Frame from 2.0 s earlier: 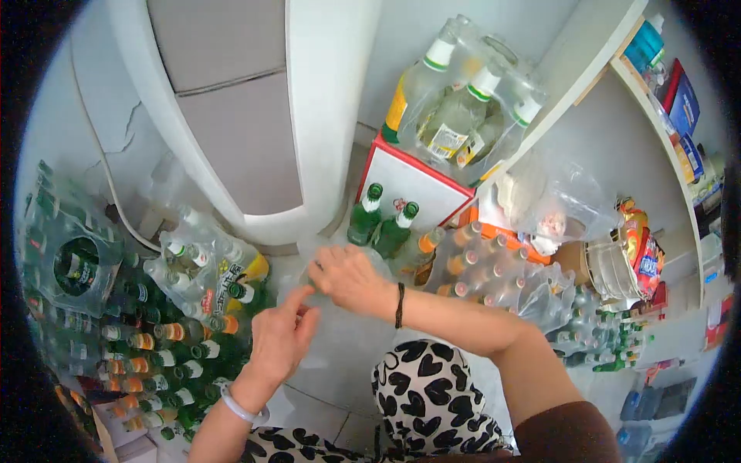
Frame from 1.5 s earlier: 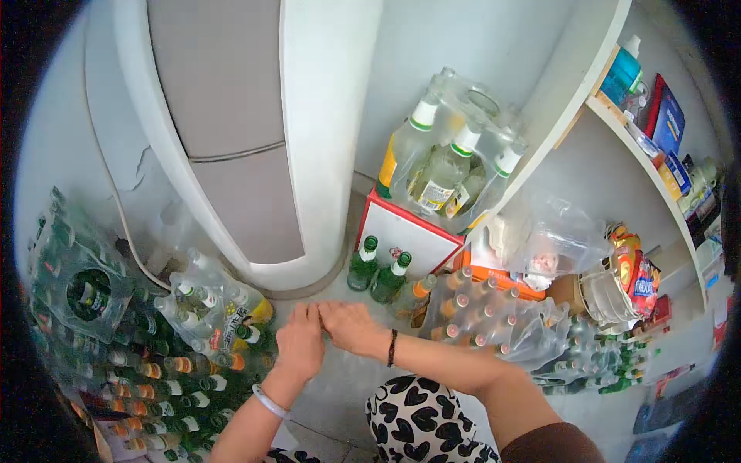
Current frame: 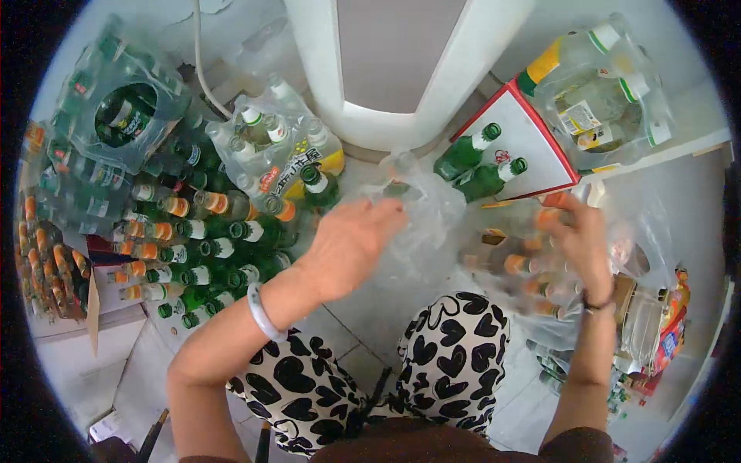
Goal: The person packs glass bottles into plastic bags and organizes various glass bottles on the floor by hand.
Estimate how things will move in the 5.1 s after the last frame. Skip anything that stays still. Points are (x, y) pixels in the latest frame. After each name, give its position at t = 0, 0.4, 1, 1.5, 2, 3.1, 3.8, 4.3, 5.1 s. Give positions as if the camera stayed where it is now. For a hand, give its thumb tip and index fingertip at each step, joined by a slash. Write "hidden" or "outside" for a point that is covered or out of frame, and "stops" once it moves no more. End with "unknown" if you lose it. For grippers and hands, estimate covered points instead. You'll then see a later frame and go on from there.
clear plastic wrap bag: (411, 220) (371, 229) (367, 213) (361, 222) hidden (366, 229) (370, 232) (371, 227) (379, 217)
clear bottle with orange label: (521, 226) (511, 205) (416, 210) hidden hidden hidden hidden hidden hidden
clear bottle with white and yellow label: (148, 292) (148, 292) (148, 292) (148, 292) (148, 292) (160, 297) (98, 338) (79, 325) (156, 328)
left hand: (371, 249)/(404, 211) (354, 266)/(380, 245) (356, 267)/(368, 250) (364, 249)/(361, 236) (375, 254)/(378, 221) (151, 292)/(144, 291) (75, 363)/(73, 354) unknown
right hand: (550, 218)/(557, 208) (623, 238)/(629, 199) (416, 235)/(413, 214) (369, 190)/(374, 192) (395, 196)/(407, 186) (425, 233)/(425, 222) (428, 232)/(432, 224) (433, 235)/(429, 227) (439, 230)/(429, 219)

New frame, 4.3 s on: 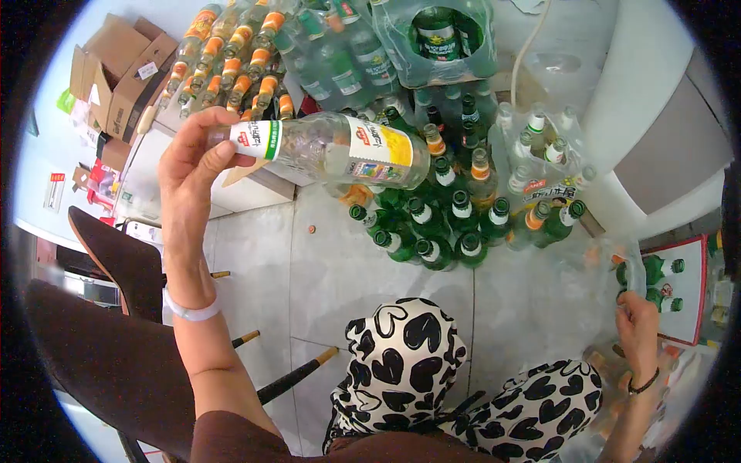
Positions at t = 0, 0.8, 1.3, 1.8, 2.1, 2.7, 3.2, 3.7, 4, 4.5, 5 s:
clear plastic wrap bag: (591, 280) (592, 276) (591, 278) (591, 275) (600, 272) (631, 288) (621, 285) (612, 282) (606, 274) (605, 268) (586, 274)
clear bottle with white and yellow label: (330, 148) (326, 218) (336, 210) stops
clear bottle with orange label: (351, 193) (351, 193) (351, 193) (318, 186) (300, 179) (664, 262) (622, 286) (601, 296) (588, 281) (582, 280) (572, 278)
left hand: (228, 138)/(232, 113) (311, 208)/(306, 205) (315, 184)/(302, 178) (301, 176)/(289, 174) (253, 179)/(244, 173) (663, 239)/(654, 188) (655, 294)/(657, 277) (583, 292)/(590, 284) (577, 283)/(583, 278) (568, 287)/(584, 285) (553, 253)/(564, 241)
right hand: (623, 315)/(625, 307) (625, 314)/(625, 302) (624, 318)/(625, 303) (625, 315)/(624, 301) (623, 304)/(626, 302) (631, 307)/(636, 297) (629, 305)/(649, 274) (610, 299)/(614, 294) (591, 290)/(596, 277) (576, 286)/(581, 278) (584, 259)/(572, 269)

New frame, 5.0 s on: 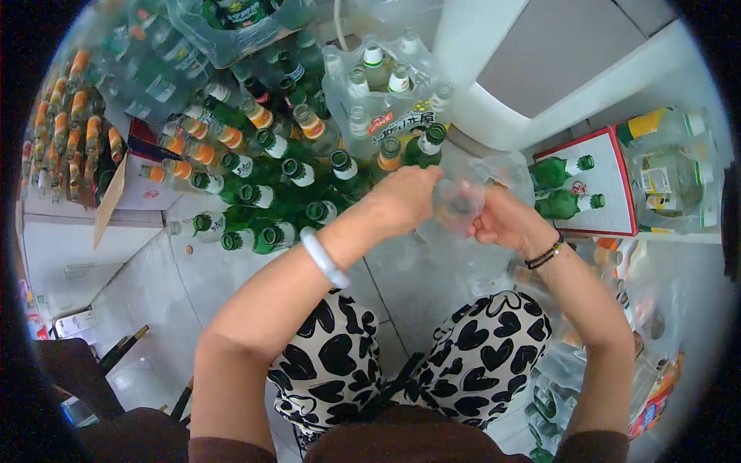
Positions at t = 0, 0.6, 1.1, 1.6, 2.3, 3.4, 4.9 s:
clear plastic wrap bag: (469, 203) (467, 208) (474, 194) (488, 188) (478, 207) (453, 215) (515, 212)
clear bottle with orange label: (188, 172) (188, 172) (188, 172) (188, 172) (188, 172) (188, 188) (566, 208)
left hand: (420, 190)/(431, 173) (416, 206)/(432, 182) (427, 184)/(439, 155) (449, 201)/(452, 188) (439, 194)/(450, 163) (168, 171)/(164, 171) (613, 144)/(550, 105)
right hand: (460, 187)/(449, 202) (469, 206)/(453, 203) (451, 207)/(448, 195) (453, 209)/(456, 208) (482, 234)/(482, 221) (481, 252)/(479, 228) (525, 249)/(523, 240)

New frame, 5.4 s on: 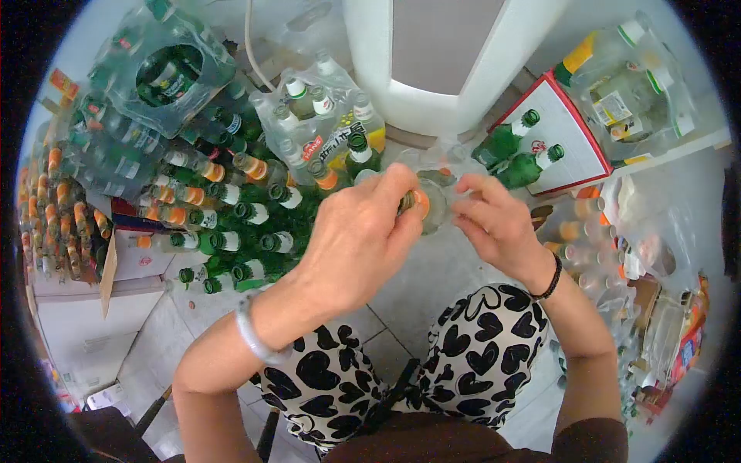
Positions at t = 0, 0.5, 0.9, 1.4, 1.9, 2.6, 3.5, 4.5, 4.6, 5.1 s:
clear plastic wrap bag: (438, 185) (427, 194) (430, 190) (430, 198) (432, 196) (442, 189) (427, 194) (423, 199) (423, 199) (454, 199)
clear bottle with orange label: (423, 206) (439, 192) (447, 189) hidden hidden hidden hidden hidden hidden hidden
clear bottle with orange label: (183, 216) (183, 216) (183, 216) (183, 216) (183, 216) (183, 216) (179, 225) (103, 229) (133, 212) (393, 162)
left hand: (412, 205)/(402, 195) (457, 198)/(452, 183) (475, 196)/(461, 181) (457, 185)/(456, 193) (472, 190)/(472, 191) (474, 172)/(478, 174) (159, 205)/(154, 204) unknown
right hand: (465, 217)/(461, 202) (487, 169)/(480, 174) (493, 176)/(477, 181) (491, 186)/(484, 191) (477, 194)/(468, 198) (500, 157)/(488, 154) (497, 181)/(497, 171) (506, 180)/(509, 150) (488, 203)/(474, 176) (485, 225)/(476, 215)

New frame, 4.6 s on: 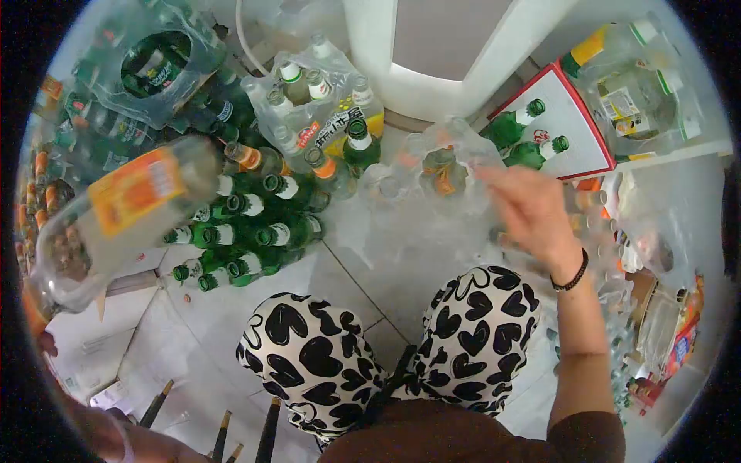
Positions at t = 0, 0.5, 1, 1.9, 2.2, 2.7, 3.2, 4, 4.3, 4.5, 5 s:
clear plastic wrap bag: (428, 191) (461, 192) (495, 187) (470, 181) (478, 178) (450, 193) (441, 193) (457, 191) (472, 177) (456, 179) (445, 188)
clear bottle with orange label: (122, 214) (412, 155) (453, 195) (454, 195) (467, 200) (429, 211) (447, 208) stops
right hand: (496, 197)/(483, 169) (491, 218)/(482, 207) (541, 185)/(542, 171) (516, 182)/(504, 174) (517, 176)/(501, 171) (496, 160)/(481, 159) (481, 180)/(469, 180) (517, 185)/(518, 173) (496, 184)/(509, 184) (492, 190)/(505, 194) (476, 180)/(470, 168)

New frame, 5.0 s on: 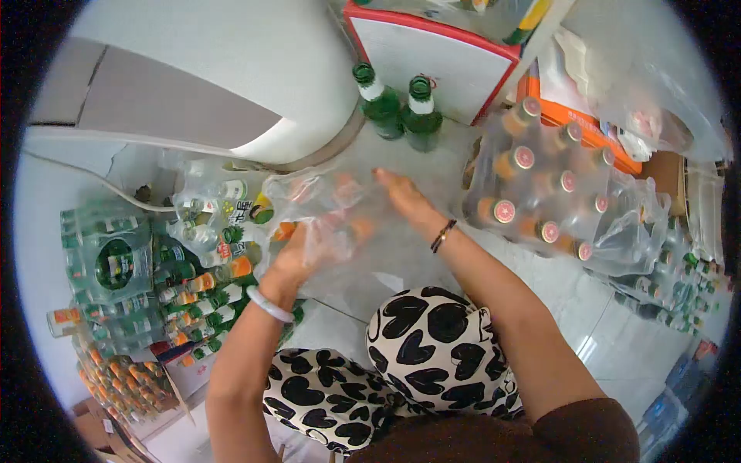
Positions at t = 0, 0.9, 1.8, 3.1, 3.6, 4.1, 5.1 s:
clear plastic wrap bag: (342, 220) (339, 246) (335, 256) (289, 299) (267, 315) (265, 317) (259, 331)
clear bottle with orange label: (357, 229) (354, 284) (366, 264) hidden hidden hidden hidden
left hand: (344, 233)/(344, 226) (353, 286)/(361, 282) (368, 279)/(381, 268) (222, 363)/(219, 349) (239, 345)/(240, 330) (249, 338)/(254, 317) (290, 342)/(292, 335)
right hand: (381, 181)/(377, 168) (392, 209)/(386, 200) (393, 237)/(389, 215) (331, 293)/(331, 283) (337, 297)/(339, 288) (299, 302)/(304, 292) (289, 320)/(285, 316)

